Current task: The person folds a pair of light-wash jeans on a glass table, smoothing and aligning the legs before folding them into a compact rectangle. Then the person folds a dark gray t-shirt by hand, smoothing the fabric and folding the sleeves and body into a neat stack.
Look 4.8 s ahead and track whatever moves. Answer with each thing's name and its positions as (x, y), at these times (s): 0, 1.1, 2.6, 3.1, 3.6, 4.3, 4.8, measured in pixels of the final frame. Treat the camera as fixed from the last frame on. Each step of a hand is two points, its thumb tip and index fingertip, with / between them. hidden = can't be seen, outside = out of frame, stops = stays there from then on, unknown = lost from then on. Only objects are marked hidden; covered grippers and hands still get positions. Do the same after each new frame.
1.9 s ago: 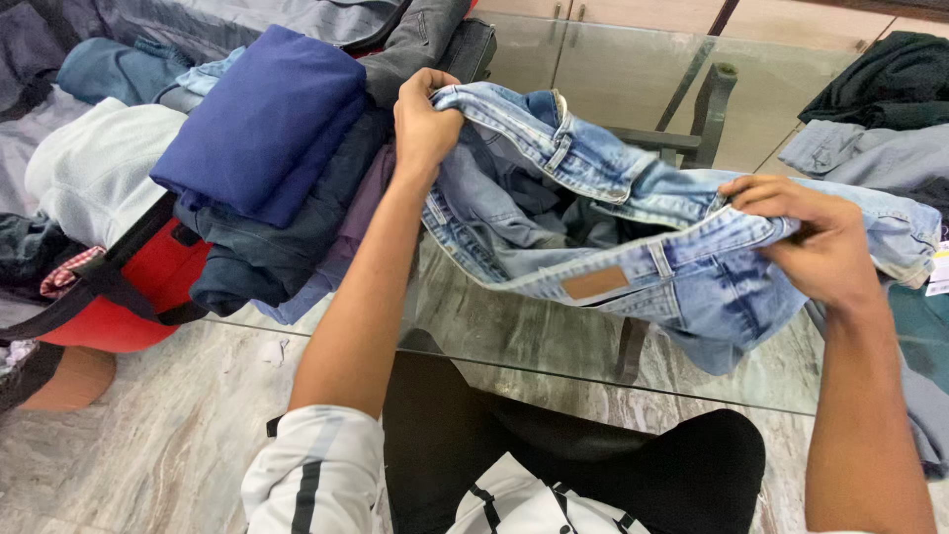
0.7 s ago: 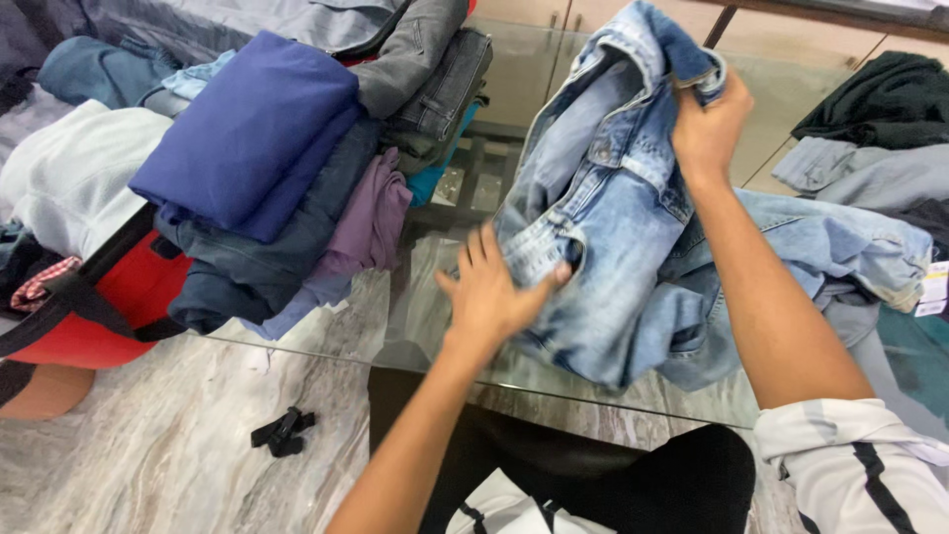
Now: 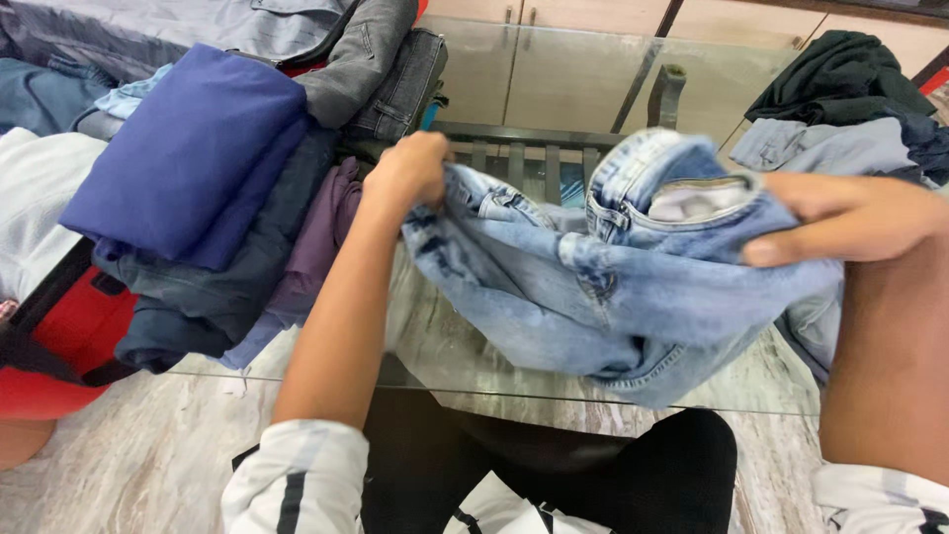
light-wash blue jeans: (615, 274) (588, 203) (556, 210) (546, 236) (558, 234) (567, 222) (554, 219)
left hand: (425, 205)/(442, 168) (532, 199)/(523, 161) (468, 251)/(447, 207) (489, 246)/(475, 214) (494, 222)/(490, 212) (444, 177)/(441, 176) (456, 183)/(451, 180)
right hand: (743, 262)/(685, 235) (667, 255)/(678, 244) (581, 271)/(582, 236) (531, 284)/(550, 271) (514, 286)/(518, 274) (545, 342)/(548, 338) (505, 259)/(500, 254)

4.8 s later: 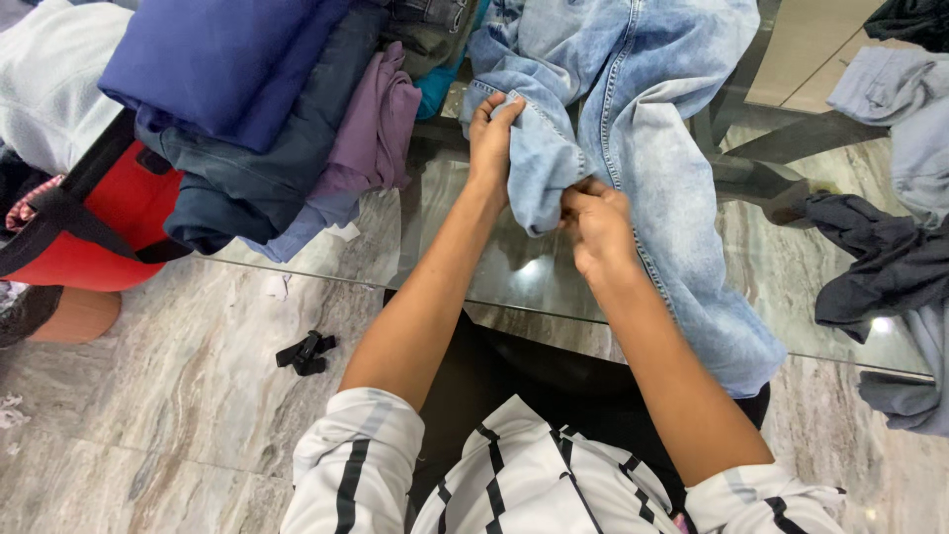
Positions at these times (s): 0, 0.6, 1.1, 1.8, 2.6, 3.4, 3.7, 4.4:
light-wash blue jeans: (623, 148) (609, 160) (615, 171) (645, 163) (662, 173) (660, 154) (649, 138) (641, 99)
left hand: (514, 102)/(508, 98) (496, 100)/(496, 90) (513, 170)/(526, 145) (550, 45)/(494, 33) (555, 49)/(541, 26) (587, 46)/(552, 18) (583, 35)/(555, 3) (589, 9)/outside
right hand: (564, 190)/(560, 183) (591, 332)/(596, 338) (626, 84)/(636, 79) (691, 160)/(677, 101) (768, 50)/(793, 18) (748, 68)/(776, 3) (765, 37)/outside (663, 15)/outside

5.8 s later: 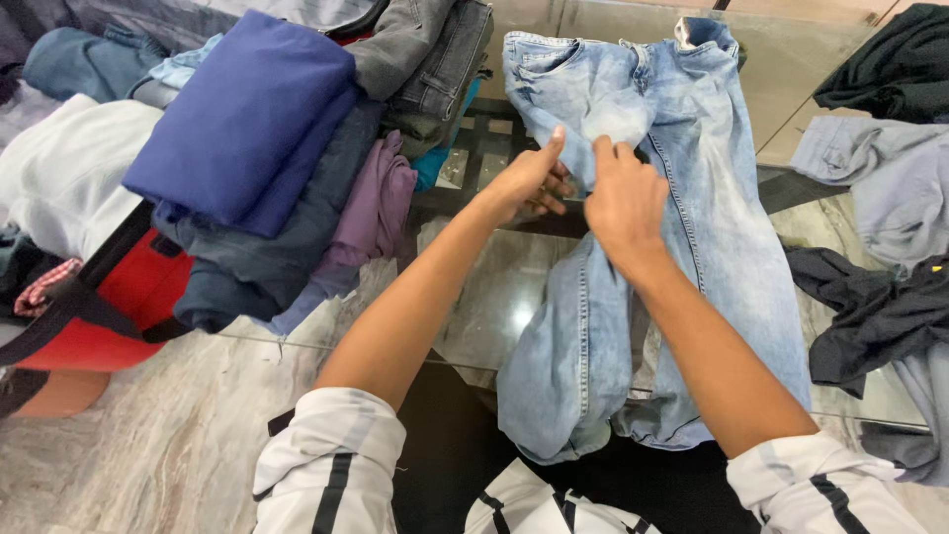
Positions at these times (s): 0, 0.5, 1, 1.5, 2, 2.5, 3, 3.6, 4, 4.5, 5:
light-wash blue jeans: (645, 215) (654, 214) (648, 226) (648, 224) (642, 229) (639, 223) (637, 235) (656, 235) (657, 231) (651, 232) (646, 239)
left hand: (558, 133)/(563, 180) (544, 175)/(551, 167) (575, 188)/(577, 205) (551, 168)/(563, 168) (547, 170)/(556, 178) (520, 154)/(521, 150) (530, 178)/(537, 163) (638, 273)/(609, 256) (543, 195)/(562, 195) (537, 188)/(546, 200) (574, 212)/(601, 217)
right hand: (598, 191)/(602, 156) (571, 273)/(583, 241) (594, 230)/(594, 224) (629, 229)/(602, 212) (607, 227)/(625, 184) (642, 305)/(622, 248) (581, 271)/(572, 239) (655, 189)/(683, 225) (590, 236)/(593, 232) (667, 311)/(649, 279) (629, 232)/(633, 234)

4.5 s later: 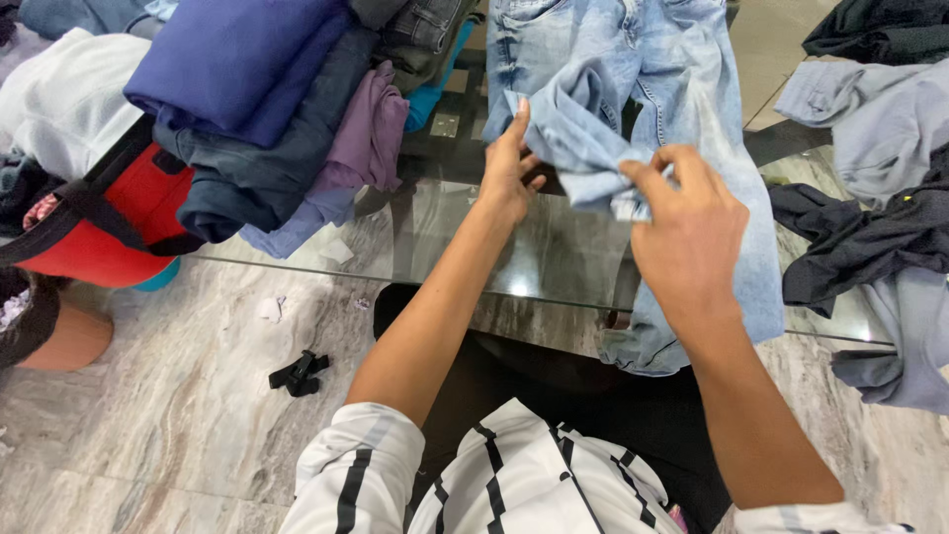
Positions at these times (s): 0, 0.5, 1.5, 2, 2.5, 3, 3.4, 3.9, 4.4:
light-wash blue jeans: (630, 141) (627, 157) (622, 178) (614, 178) (613, 137) (613, 126) (612, 100) (605, 103) (611, 128)
left hand: (523, 110)/(532, 130) (559, 135)/(586, 142) (526, 270)/(507, 270) (553, 109)/(539, 91) (552, 128)/(515, 76) (569, 28)/(547, 14) (583, 39)/(544, 7) (580, 44)/outside (638, 96)/(622, 84)
right hand: (643, 201)/(625, 169) (610, 143)/(615, 152) (589, 267)/(603, 215) (561, 119)/(573, 91) (536, 96)/(553, 63) (638, 36)/(651, 11) (633, 38)/(646, 15) (637, 33)/(654, 12) (693, 81)/(720, 79)

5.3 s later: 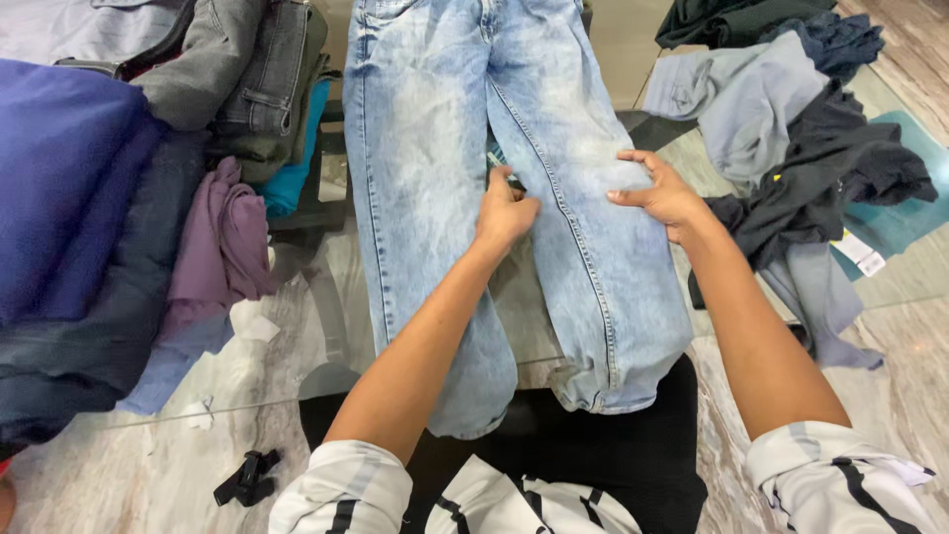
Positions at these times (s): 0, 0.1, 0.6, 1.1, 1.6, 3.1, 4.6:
left hand: (533, 204)/(508, 172) (535, 202)/(506, 166) (562, 226)/(548, 224) (548, 209)/(544, 230) (548, 204)/(535, 224) (519, 191)/(520, 190) (572, 306)/(531, 237)
right hand: (608, 201)/(615, 156) (604, 202)/(621, 157) (610, 214)/(621, 194) (640, 209)/(639, 215) (592, 203)/(581, 205) (629, 237)/(644, 198) (640, 347)/(664, 242)

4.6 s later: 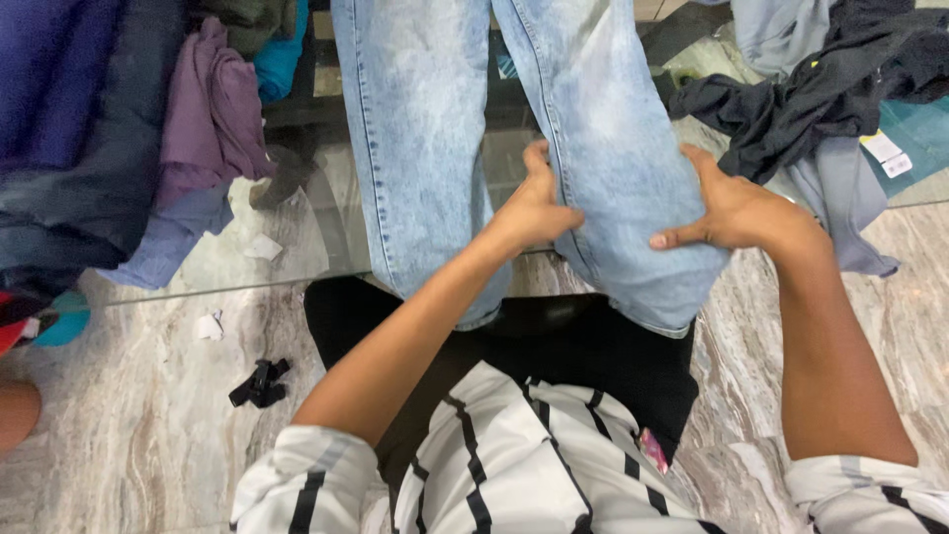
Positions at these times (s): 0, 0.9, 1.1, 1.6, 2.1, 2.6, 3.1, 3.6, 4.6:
light-wash blue jeans: (519, 96) (503, 97) (503, 97) (503, 97) (505, 91) (504, 58) (520, 52) (506, 57) (494, 55)
left hand: (585, 209)/(544, 137) (446, 111)/(417, 63) (418, 44)/(388, 4) outside outside outside outside outside (391, 49)/(351, 8)
right hand: (651, 252)/(687, 144) (561, 115)/(564, 90) (529, 8)/outside (551, 44)/(547, 21) outside outside outside outside outside

